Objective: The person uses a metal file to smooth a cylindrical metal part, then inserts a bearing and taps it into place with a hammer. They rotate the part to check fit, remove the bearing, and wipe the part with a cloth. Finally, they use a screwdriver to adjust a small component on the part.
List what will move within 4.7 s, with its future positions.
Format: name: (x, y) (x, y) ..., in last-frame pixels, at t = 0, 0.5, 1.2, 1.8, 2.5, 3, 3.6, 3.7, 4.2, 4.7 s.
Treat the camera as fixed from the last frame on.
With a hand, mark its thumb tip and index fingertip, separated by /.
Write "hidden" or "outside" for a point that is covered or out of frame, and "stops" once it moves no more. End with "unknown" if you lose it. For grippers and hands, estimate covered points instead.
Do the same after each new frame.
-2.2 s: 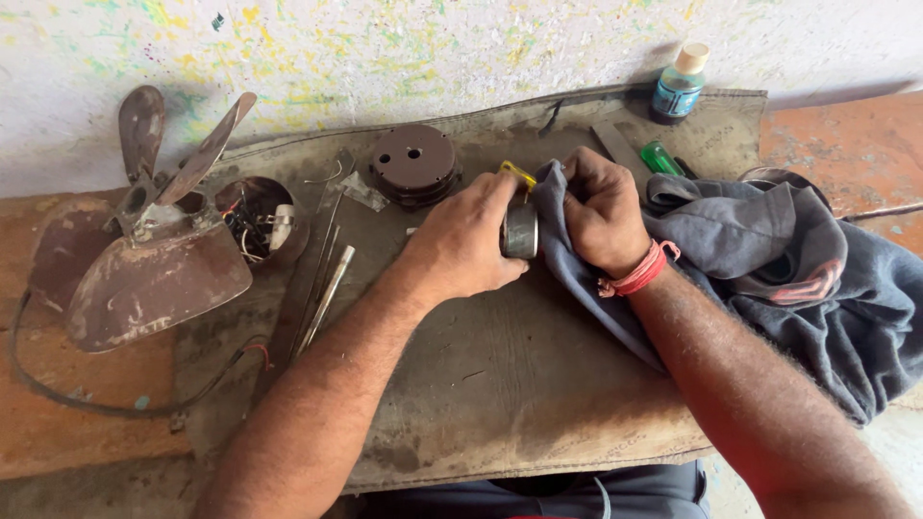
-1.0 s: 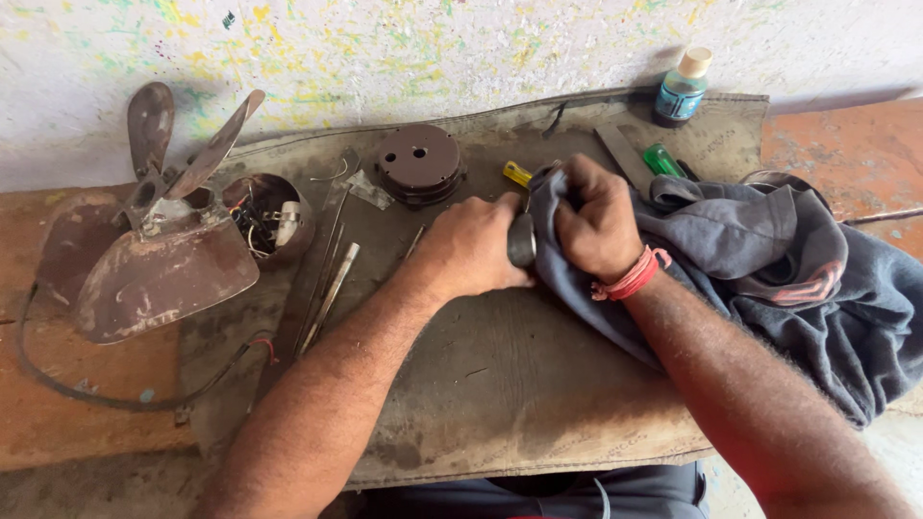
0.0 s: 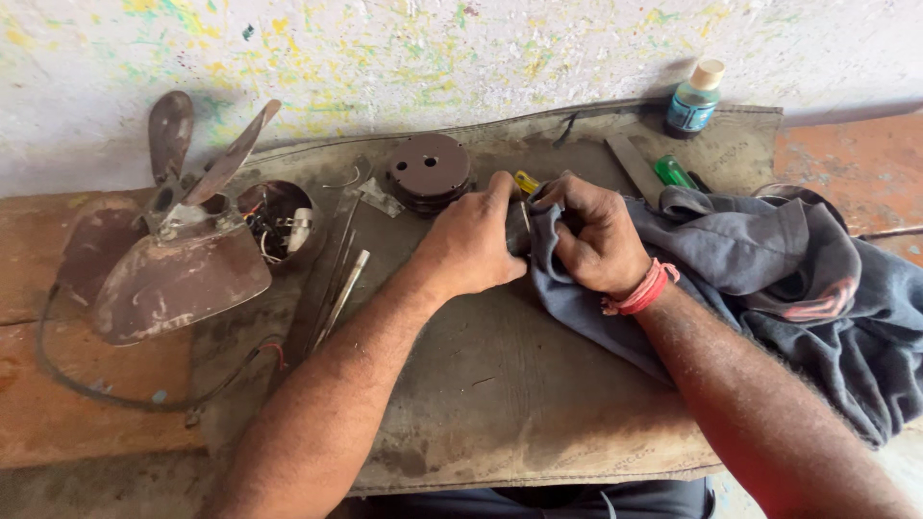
cylindrical metal rotor with shaft: (518, 228) (529, 226) (503, 208) (505, 206) (511, 203) (511, 211) (487, 169) (488, 165) (514, 266) (513, 229)
blue-grey cloth: (764, 291) (770, 291) (781, 287) (786, 289) (786, 294) (790, 297) (779, 300) stops
left hand: (518, 259)/(506, 196) (532, 251)/(536, 183) (529, 245)/(537, 183) (532, 244)/(529, 182) (531, 242)/(536, 181) (536, 243)/(547, 183) (480, 165)/(483, 134) (481, 164)/(481, 133) (512, 203)/(508, 155) (531, 261)/(516, 231)
right hand: (554, 227)/(541, 215) (619, 177)/(615, 158) (545, 231)/(538, 176) (546, 219)/(546, 189) (567, 205)/(562, 187) (538, 219)/(550, 194) (544, 209)/(536, 210) (524, 233)/(514, 227) (574, 195)/(565, 188) (577, 187)/(588, 174)

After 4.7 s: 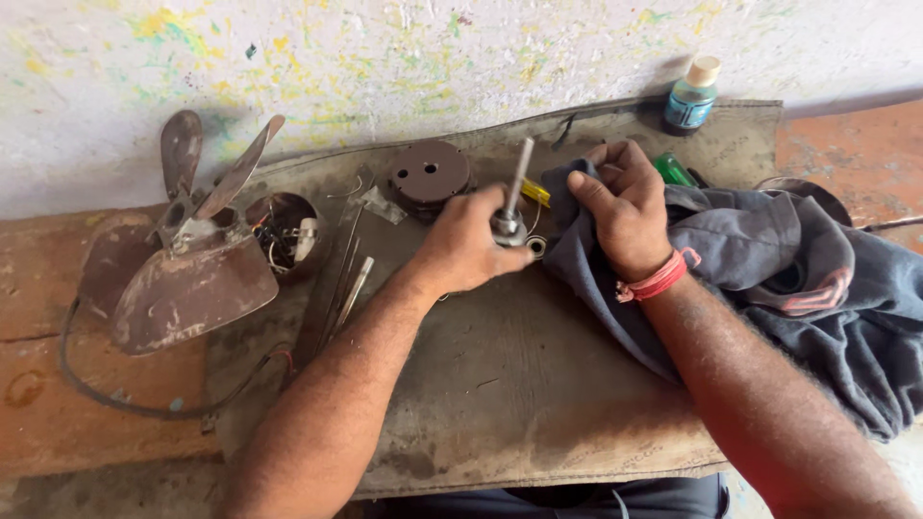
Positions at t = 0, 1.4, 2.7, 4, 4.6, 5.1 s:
blue-grey cloth: (767, 288) (764, 283) (764, 285) (835, 220) stops
yellow screwdriver: (537, 192) (537, 192) (537, 192) (537, 192) (528, 190) (584, 53)
left hand: (526, 256)/(510, 227) (512, 238)/(497, 195) (508, 198)/(512, 195) (511, 237)/(490, 192) (515, 254)/(484, 197) (508, 194)/(514, 167)
right hand: (570, 182)/(581, 168) (524, 228)/(521, 219) (543, 211)/(540, 199) (764, 111)/(779, 90) (567, 203)/(571, 191) (606, 86)/(616, 56)

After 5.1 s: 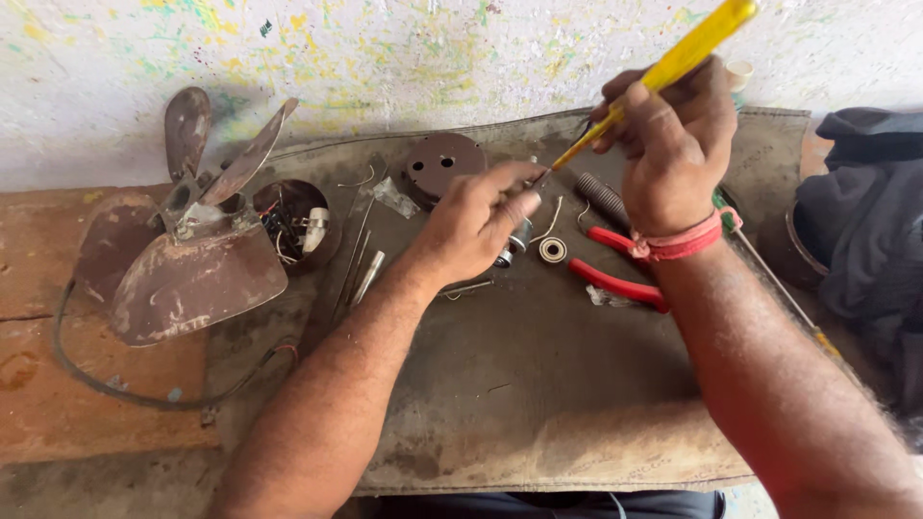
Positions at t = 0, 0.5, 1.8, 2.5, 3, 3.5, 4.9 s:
yellow screwdriver: (666, 69) (650, 109) (708, 119) (712, 148) (715, 170) (707, 178) (710, 187)
left hand: (530, 200)/(537, 172) (534, 186)/(502, 201) (533, 185)/(521, 217) (539, 269)/(510, 210) (553, 276)/(531, 207) (543, 264)/(533, 211) (536, 257)/(535, 214)
right hand: (643, 94)/(654, 63) (565, 158)/(553, 165) (576, 161)/(559, 175) (549, 189)/(557, 190) (556, 206)/(565, 207) (551, 215)/(566, 218) (546, 218)/(561, 225)

